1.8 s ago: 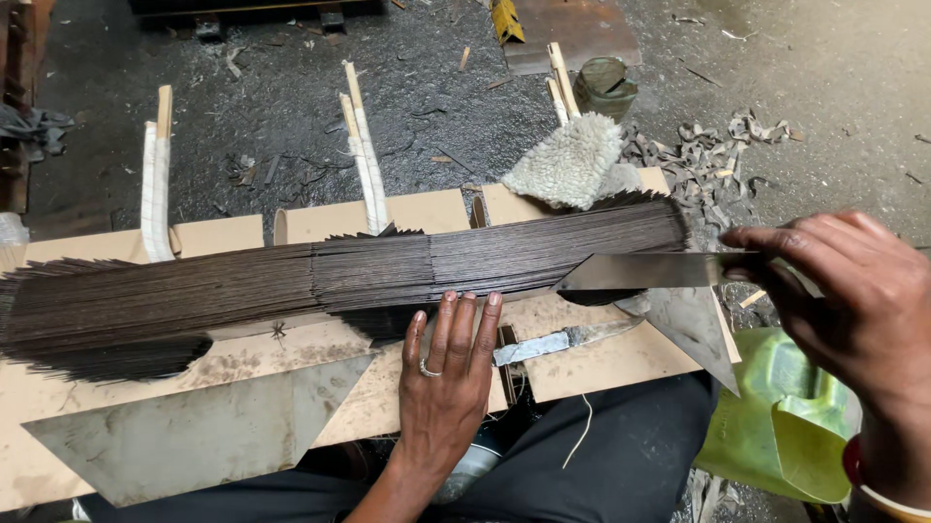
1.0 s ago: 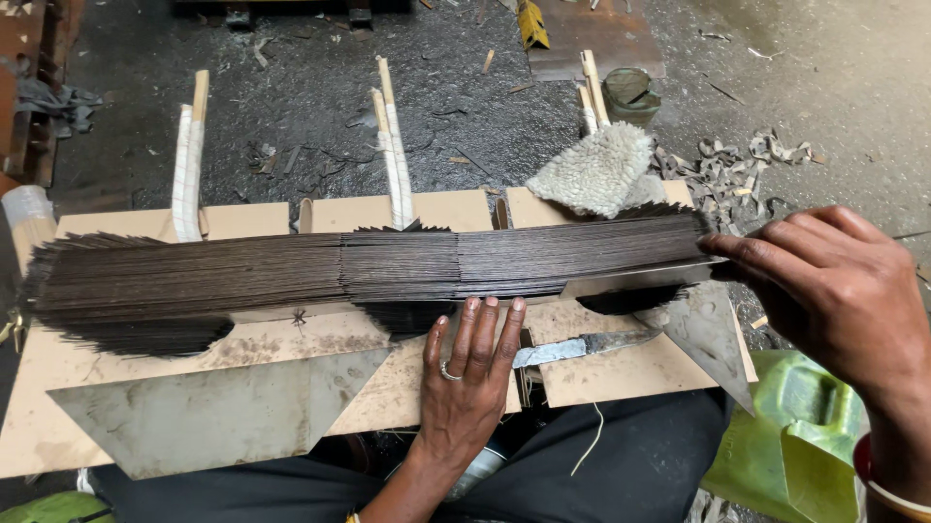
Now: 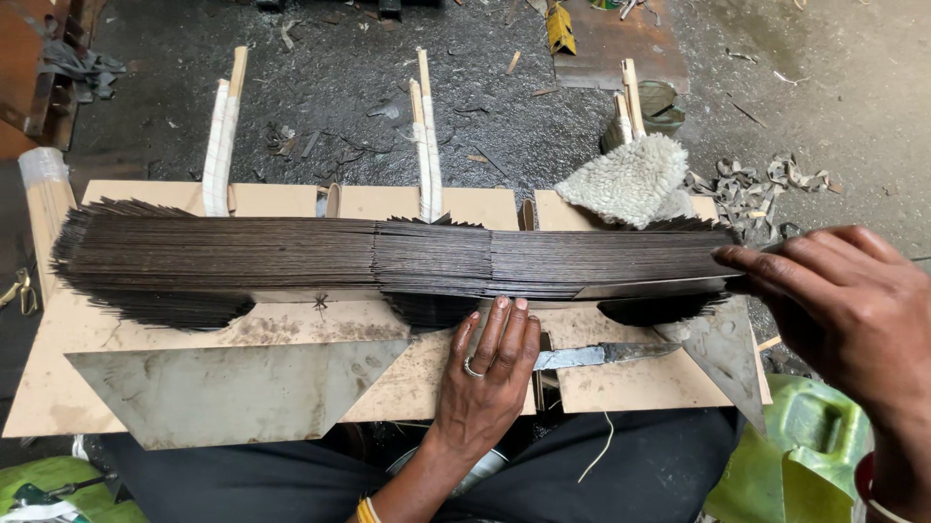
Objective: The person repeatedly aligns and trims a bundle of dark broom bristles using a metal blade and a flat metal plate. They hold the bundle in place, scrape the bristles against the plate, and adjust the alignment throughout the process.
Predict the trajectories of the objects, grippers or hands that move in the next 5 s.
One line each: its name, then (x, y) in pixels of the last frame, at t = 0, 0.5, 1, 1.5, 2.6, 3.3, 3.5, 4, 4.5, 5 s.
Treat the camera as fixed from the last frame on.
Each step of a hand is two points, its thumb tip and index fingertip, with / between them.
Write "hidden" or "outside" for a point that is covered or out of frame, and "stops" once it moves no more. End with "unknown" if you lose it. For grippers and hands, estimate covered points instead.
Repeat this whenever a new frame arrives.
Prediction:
dark thin steel lamination plate: (658, 289) (612, 293) (621, 297) (622, 301) hidden hidden hidden hidden hidden hidden
grey trapezoid steel plate: (236, 391) (236, 391) (236, 391) (236, 391) (259, 389) (236, 398) (222, 396) (207, 401) (240, 301) (227, 294)
knife with taped handle: (602, 353) (602, 353) (602, 353) (602, 353) (589, 369) (592, 323) (556, 316) (531, 306) (500, 359) (504, 320)
left hand: (531, 353)/(534, 322) (442, 335)/(441, 307) (494, 310)/(506, 281) (498, 318)/(509, 299) (270, 448)/(269, 348) (267, 485)/(275, 339) (256, 484)/(269, 343) (218, 411)/(244, 353) (270, 316)/(288, 289) (302, 298)/(335, 272)
right hand: (747, 290)/(728, 249) (635, 300)/(603, 262) (653, 306)/(644, 279) (662, 312)/(648, 295) (593, 391)/(563, 345) (596, 333)/(625, 313) (564, 325)/(582, 314) (534, 319)/(539, 318) (519, 384)/(505, 373) (513, 326)/(516, 320)

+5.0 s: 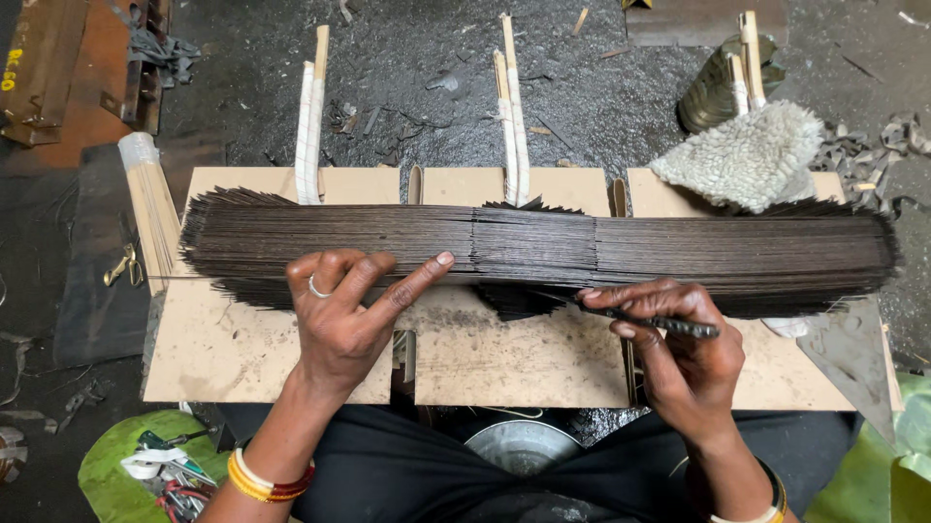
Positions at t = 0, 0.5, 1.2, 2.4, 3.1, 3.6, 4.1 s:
grey trapezoid steel plate: (342, 280) (358, 288) (309, 276) (316, 275) (319, 274) (315, 279) (315, 282)
knife with taped handle: (626, 314) (538, 350) (418, 350) stops
left hand: (406, 284)/(442, 259) (437, 265)/(427, 228) (209, 292)/(186, 289) (246, 275)/(211, 268) (239, 284)/(217, 291) (244, 296)/(220, 303) (244, 288)/(220, 293)
right hand: (626, 318)/(631, 313) (513, 367)/(491, 325) (442, 274)/(431, 256) (431, 275)/(420, 260) (434, 281)/(420, 260) (437, 291)/(414, 264) (437, 290)/(413, 264)

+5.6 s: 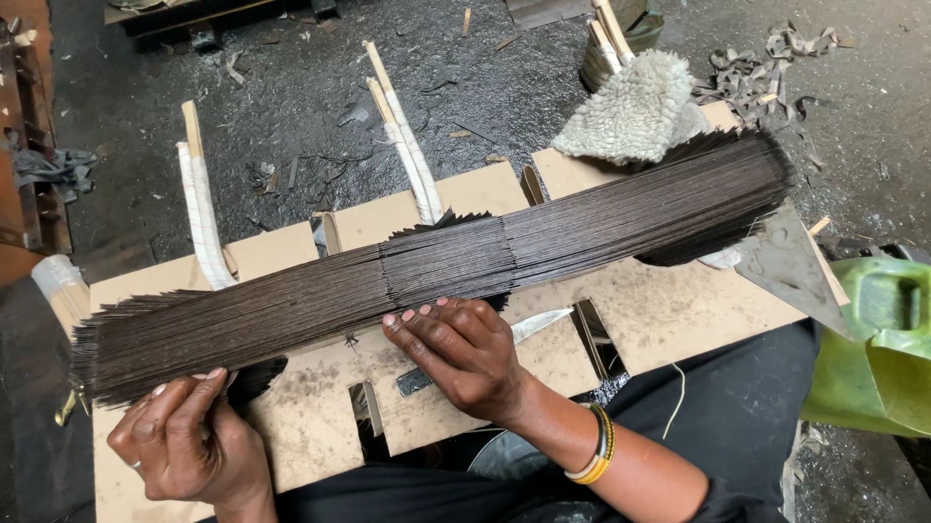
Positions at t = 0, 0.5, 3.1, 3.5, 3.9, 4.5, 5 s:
grey pointed steel plate with spot: (788, 266) (788, 266) (657, 337) (555, 274) (584, 198) (367, 198) (340, 215)
left hand: (216, 387)/(223, 385) (221, 381)/(227, 381) outside/(476, 432) (530, 492)/(530, 449) (417, 356)/(365, 336) (348, 364)/(340, 333) (357, 360)/(346, 334)
right hand: (402, 343)/(388, 320) (405, 342)/(390, 323) (733, 234)/(767, 182) (638, 322)/(634, 241) (591, 302)/(597, 255) (460, 267)/(464, 241) (453, 272)/(439, 240)

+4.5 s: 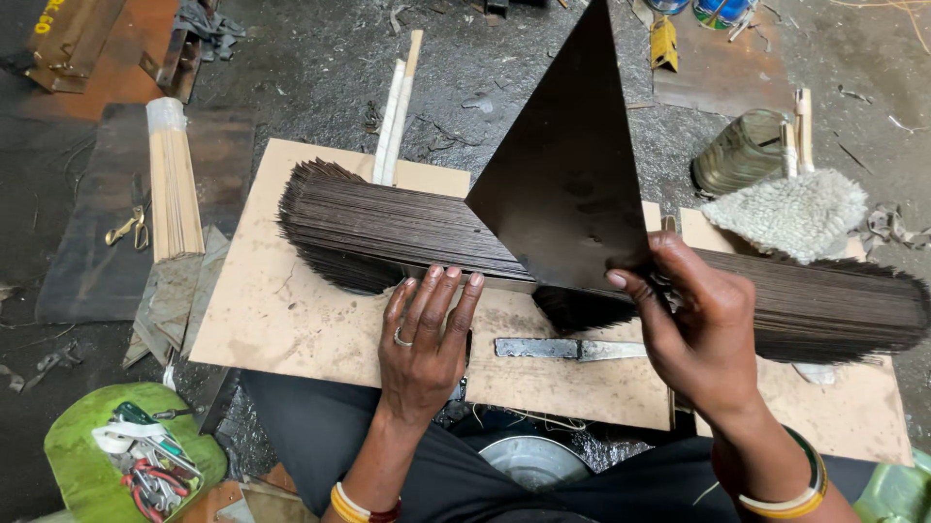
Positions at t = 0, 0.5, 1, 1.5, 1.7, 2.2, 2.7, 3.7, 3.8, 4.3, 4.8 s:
grey pointed steel plate with spot: (564, 182) (537, 185) (444, 246) (434, 267) (421, 269) (414, 269) (428, 269) (431, 264) (430, 264) (430, 273) (418, 268)
left hand: (456, 310)/(476, 280) (464, 310)/(480, 284) (460, 316)/(474, 297) (340, 265)/(351, 250) (334, 262)/(341, 260) (309, 265)/(332, 262) (358, 264)/(363, 254) (278, 227)/(287, 243) (276, 232)/(286, 250) (265, 244)/(269, 269) (256, 238)/(262, 272)
right hand: (620, 273)/(639, 254) (616, 275)/(625, 243) (564, 284)/(535, 240) (505, 288)/(497, 260) (493, 296)/(490, 259) (487, 297)/(488, 265) (510, 303)/(499, 270) (513, 288)/(506, 268) (512, 294)/(504, 270) (502, 299)/(502, 277) (503, 297)/(501, 273)

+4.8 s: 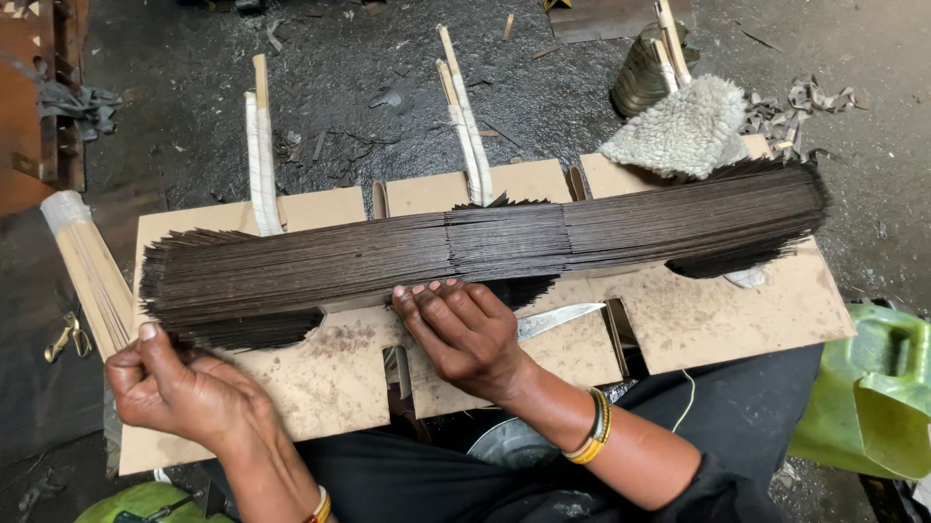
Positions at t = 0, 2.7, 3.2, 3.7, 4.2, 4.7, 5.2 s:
knife with taped handle: (538, 323) hidden hidden hidden hidden (483, 312) (547, 333)
small stack of stained steel plates: hidden outside outside outside outside outside (383, 429)
left hand: (140, 328)/(158, 361) outside outside (296, 521)/outside outside outside (341, 519)/(369, 359)

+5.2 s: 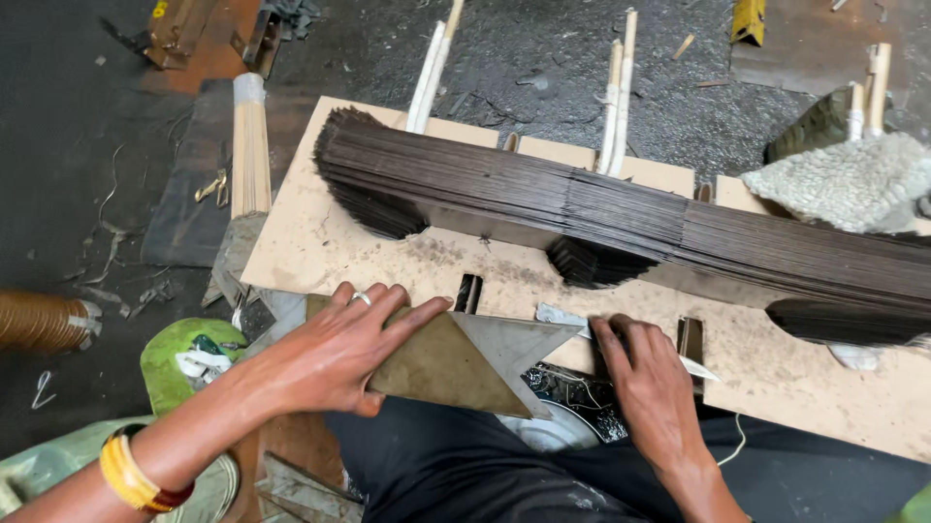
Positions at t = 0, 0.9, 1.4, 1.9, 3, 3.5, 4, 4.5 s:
knife with taped handle: (626, 337) (774, 358) stops
small stack of stained steel plates: (436, 356) (458, 308) (446, 308) (451, 304) (475, 308) (455, 310) (438, 308) (437, 307)
left hand: (372, 414)/(449, 289) (418, 359)/(497, 267) (467, 370)/(476, 297) (406, 300)/(414, 281) (440, 362)/(470, 257) (432, 355)/(463, 266) (424, 375)/(451, 254) (452, 370)/(469, 271)
right hand: (620, 365)/(599, 314) (538, 399)/(541, 341) (561, 384)/(533, 344) (559, 361)/(544, 329) (581, 322)/(588, 304) (515, 381)/(539, 292) (521, 367)/(516, 301) (539, 355)/(526, 311)

